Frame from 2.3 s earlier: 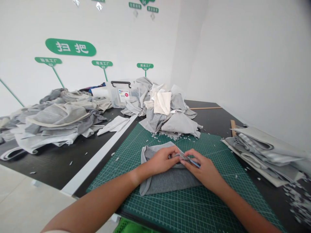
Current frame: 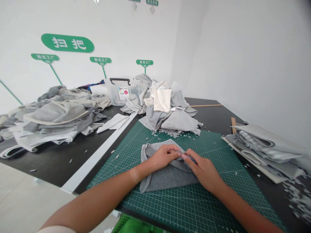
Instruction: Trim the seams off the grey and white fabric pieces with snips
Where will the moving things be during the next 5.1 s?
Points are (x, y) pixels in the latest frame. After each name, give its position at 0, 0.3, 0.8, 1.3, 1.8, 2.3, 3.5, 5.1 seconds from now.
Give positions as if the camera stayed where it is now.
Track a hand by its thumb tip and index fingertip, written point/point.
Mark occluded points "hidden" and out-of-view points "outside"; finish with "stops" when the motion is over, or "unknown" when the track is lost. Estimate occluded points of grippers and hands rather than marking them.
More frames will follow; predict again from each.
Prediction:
grey fabric piece: (169, 174) (169, 174) (170, 173) (177, 182) (177, 181) (177, 182) (178, 185) hidden
blue thread snips: (190, 157) (189, 157) (187, 150) (191, 157) (191, 159) (191, 155) (191, 154) hidden
left hand: (183, 154)/(181, 157) (183, 154)/(181, 158) (185, 156)/(185, 159) (181, 154)/(183, 157) (172, 153)/(171, 150) (171, 152)/(175, 152) (182, 158)/(181, 161) unknown
right hand: (185, 156)/(188, 163) (185, 157)/(189, 164) (190, 151)/(190, 161) (187, 157)/(188, 155) (184, 162)/(185, 164) (183, 155)/(182, 157) (183, 156)/(184, 157) unknown

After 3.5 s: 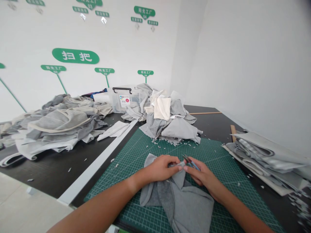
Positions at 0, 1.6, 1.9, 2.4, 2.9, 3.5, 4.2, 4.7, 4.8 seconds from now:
grey fabric piece: (179, 196) hidden (177, 191) (176, 191) (188, 207) (179, 195) stops
blue thread snips: (191, 163) hidden (191, 161) (190, 161) (190, 159) (190, 156) (196, 157) (192, 162) (193, 161)

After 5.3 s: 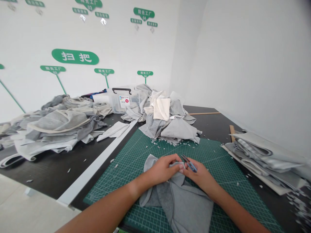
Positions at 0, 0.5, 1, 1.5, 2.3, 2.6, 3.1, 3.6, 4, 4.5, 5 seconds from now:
grey fabric piece: (179, 195) (179, 197) (179, 199) (179, 200) (179, 200) (179, 200) (186, 194) (190, 184) (188, 195) stops
blue thread snips: (190, 164) (188, 163) (187, 163) (185, 163) (187, 164) (189, 165) (204, 151) (198, 159) (191, 168) stops
left hand: (183, 165)/(183, 166) (180, 158)/(180, 160) (180, 160)/(182, 162) (180, 160)/(181, 162) (181, 161)/(182, 164) (181, 162)/(181, 163) (168, 159)/(166, 161) (168, 149)/(168, 149) (177, 162)/(178, 161) (182, 165)/(182, 167) (181, 163)/(180, 163)
right hand: (181, 169)/(185, 169) (183, 163)/(186, 170) (185, 163)/(187, 171) (184, 164)/(186, 171) (185, 163)/(186, 171) (182, 163)/(182, 167) (200, 153)/(200, 156) unknown

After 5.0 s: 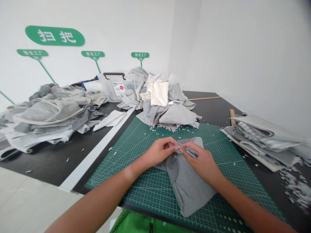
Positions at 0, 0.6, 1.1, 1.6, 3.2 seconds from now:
grey fabric piece: (186, 178) (186, 177) (186, 177) (186, 177) (194, 142)
left hand: (180, 148)/(179, 149) (179, 146)/(178, 147) (179, 147)/(178, 148) (179, 148)/(178, 149) (170, 140)/(169, 143)
right hand: (182, 150)/(182, 148) (182, 149)/(181, 153) (182, 150)/(183, 155) (182, 151)/(183, 157) unknown

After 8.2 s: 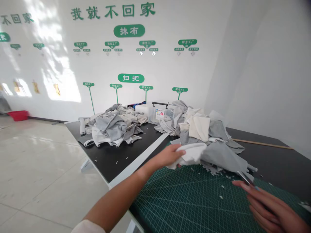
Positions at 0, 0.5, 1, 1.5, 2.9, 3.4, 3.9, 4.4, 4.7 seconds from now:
blue thread snips: (247, 181) (250, 191) hidden hidden hidden outside (269, 209) (197, 166) (196, 169)
white fabric piece: (190, 154) (225, 195) (219, 193) hidden (251, 187) outside outside (222, 227) (221, 227)
left hand: (185, 152)/(184, 154) (223, 195)/(219, 198) (199, 171)/(198, 171) unknown
right hand: (245, 187)/(236, 188) (238, 189)/(253, 213) unknown

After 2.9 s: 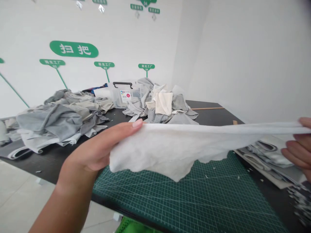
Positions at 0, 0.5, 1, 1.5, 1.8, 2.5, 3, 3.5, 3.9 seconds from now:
blue thread snips: hidden (250, 155) (206, 153) (162, 138) (161, 141) (164, 140) (165, 138) (167, 137) (169, 137)
white fabric piece: (190, 146) (196, 184) (190, 180) (180, 176) (179, 176) (180, 177) (178, 174) stops
left hand: (139, 124)/(151, 139) (149, 145)/(146, 144) (155, 137)/(153, 135) (156, 139)/(156, 139) (157, 140)/(155, 139) (158, 141)/(158, 141) (153, 139)/(156, 138) (152, 139)/(155, 139) (150, 139)/(154, 139)

